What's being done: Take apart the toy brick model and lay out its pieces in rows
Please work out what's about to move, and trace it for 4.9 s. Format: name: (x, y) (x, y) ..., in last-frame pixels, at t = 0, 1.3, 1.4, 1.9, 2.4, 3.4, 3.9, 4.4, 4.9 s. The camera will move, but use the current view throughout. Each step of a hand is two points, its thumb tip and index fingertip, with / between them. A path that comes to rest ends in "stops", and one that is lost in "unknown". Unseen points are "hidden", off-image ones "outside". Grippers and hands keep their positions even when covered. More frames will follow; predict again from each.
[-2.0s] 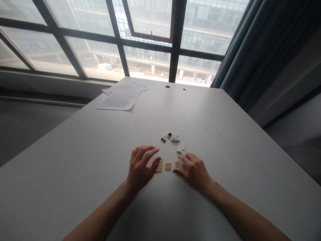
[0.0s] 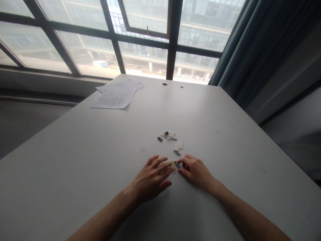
short grey plate: (179, 154) (178, 154) (178, 154) (169, 166) (169, 167) (173, 176) stops
short grey plate: (176, 151) (176, 151) (176, 151) (176, 151) (176, 152) (181, 173) (178, 178) (178, 178) (181, 177)
left hand: (171, 181)/(176, 169) (162, 167)/(165, 163) (162, 166)/(165, 164) (165, 170)/(170, 167) (164, 169)/(169, 168) (172, 184)/(173, 185) (171, 180)/(170, 179) (173, 180)/(170, 182) (171, 181)/(172, 182)
right hand: (180, 169)/(177, 164) (180, 154)/(179, 155) (181, 153)/(179, 155) (170, 167)/(171, 173) (178, 150)/(174, 148) (183, 173)/(180, 173) (182, 182)/(179, 178) (178, 182)/(176, 179) (182, 177)/(183, 182)

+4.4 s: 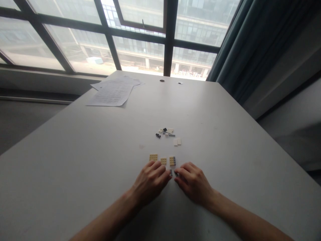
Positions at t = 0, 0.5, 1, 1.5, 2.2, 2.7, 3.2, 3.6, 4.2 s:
long narrow grey plate: (172, 136) (172, 136) (172, 136) (172, 136) (172, 136) (172, 136) (172, 136) (171, 134) (165, 160)
left hand: (171, 175)/(169, 177) (170, 177)/(170, 178) (170, 178)/(171, 178) (171, 178)/(172, 178) (171, 178)/(172, 177) (172, 178)/(173, 175) (167, 174)/(170, 174) (162, 167)/(166, 166) (167, 170)/(162, 155)
right hand: (176, 177)/(174, 175) (181, 172)/(182, 176) (182, 178)/(182, 176) (176, 179)/(180, 178) (178, 176)/(178, 177) (178, 175)/(177, 175) (188, 158)/(187, 155) (172, 134)/(172, 134) (166, 160)/(167, 162)

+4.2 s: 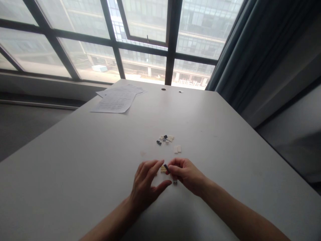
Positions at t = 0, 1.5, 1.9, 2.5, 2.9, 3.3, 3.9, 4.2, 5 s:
long narrow grey plate: (167, 167) (185, 165) stops
grey wedge plate: hidden hidden hidden (165, 141) (169, 147) (173, 153) (179, 161) (179, 167) (197, 162)
left hand: (168, 178)/(164, 163) (168, 180)/(168, 168) (168, 180)/(168, 169) (161, 160)/(163, 154) (165, 141)/(165, 139) (165, 141)/(165, 141) (164, 145)/(166, 146) (164, 150)/(165, 151) (175, 163)/(175, 162)
right hand: (167, 168)/(168, 170) (187, 169)/(180, 160) (184, 171)/(181, 163) (182, 171)/(182, 162) (186, 168)/(183, 162) (184, 170)/(182, 163) (184, 170)/(182, 163) (184, 170)/(182, 162) (197, 162)/(195, 157)

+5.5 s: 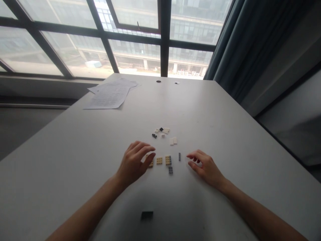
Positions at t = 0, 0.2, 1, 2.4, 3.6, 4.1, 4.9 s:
grey wedge plate: (147, 216) (152, 201) (168, 154) (177, 156) stops
left hand: (153, 155)/(154, 153) (150, 226)/(143, 204) (168, 145)/(168, 152) (180, 173)/(180, 162) (178, 170)/(179, 156) (178, 170)/(178, 158) (143, 141)/(143, 136)
right hand: (190, 162)/(187, 159) (191, 166)/(187, 162) (184, 163)/(180, 158) (186, 157)/(184, 154) (183, 161)/(181, 152) (181, 160)/(179, 154) (167, 135)/(164, 133)

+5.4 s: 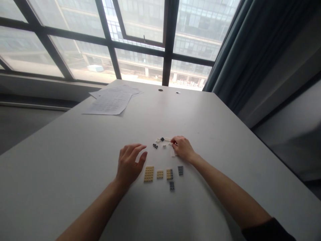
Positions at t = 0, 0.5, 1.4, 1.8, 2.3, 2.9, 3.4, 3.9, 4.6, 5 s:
white wedge plate: (172, 143) (190, 166) (184, 171) stops
smooth white tile: (173, 153) (173, 153) (173, 153) (173, 153) (173, 153) (173, 153) (173, 153) (175, 154) (182, 184) (183, 186)
left hand: (145, 153)/(145, 148) (180, 191)/(182, 174) (182, 191)/(183, 174) (182, 191)/(182, 175) (181, 192)/(182, 175) (143, 143)/(143, 141) (139, 145)/(139, 141) (138, 146)/(139, 144) (176, 193)/(176, 186) (182, 213)/(184, 189)
right hand: (173, 143)/(170, 143) (193, 166)/(189, 166) (187, 174)/(184, 171) (187, 173)/(184, 171) (187, 174)/(184, 171) (184, 156)/(182, 151) (173, 158)/(172, 150) (178, 156)/(176, 150) (184, 184)/(183, 171) (177, 155)/(176, 148)

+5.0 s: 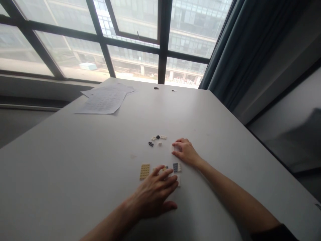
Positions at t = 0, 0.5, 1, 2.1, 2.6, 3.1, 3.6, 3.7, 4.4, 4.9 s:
smooth white tile: (173, 149) (185, 163) (181, 179) stops
white studded plate: (164, 137) (164, 137) (164, 137) (176, 142) (185, 154) (185, 166) (182, 167) stops
left hand: (178, 208)/(180, 185) (178, 207)/(180, 186) (177, 204)/(179, 185) (153, 166)/(155, 161) (159, 174)/(163, 170) (161, 175)/(165, 171) (161, 175)/(165, 172) (161, 175)/(165, 171) (153, 142)/(150, 139) (154, 137)/(153, 137)
right hand: (173, 152)/(172, 145) (185, 165)/(183, 159) (184, 183)/(181, 175) (178, 145)/(174, 145) (187, 158)/(184, 157) (186, 168)/(185, 164) (184, 170)/(181, 164) (184, 170)/(181, 164) (186, 166)/(183, 162) (186, 166)/(183, 163)

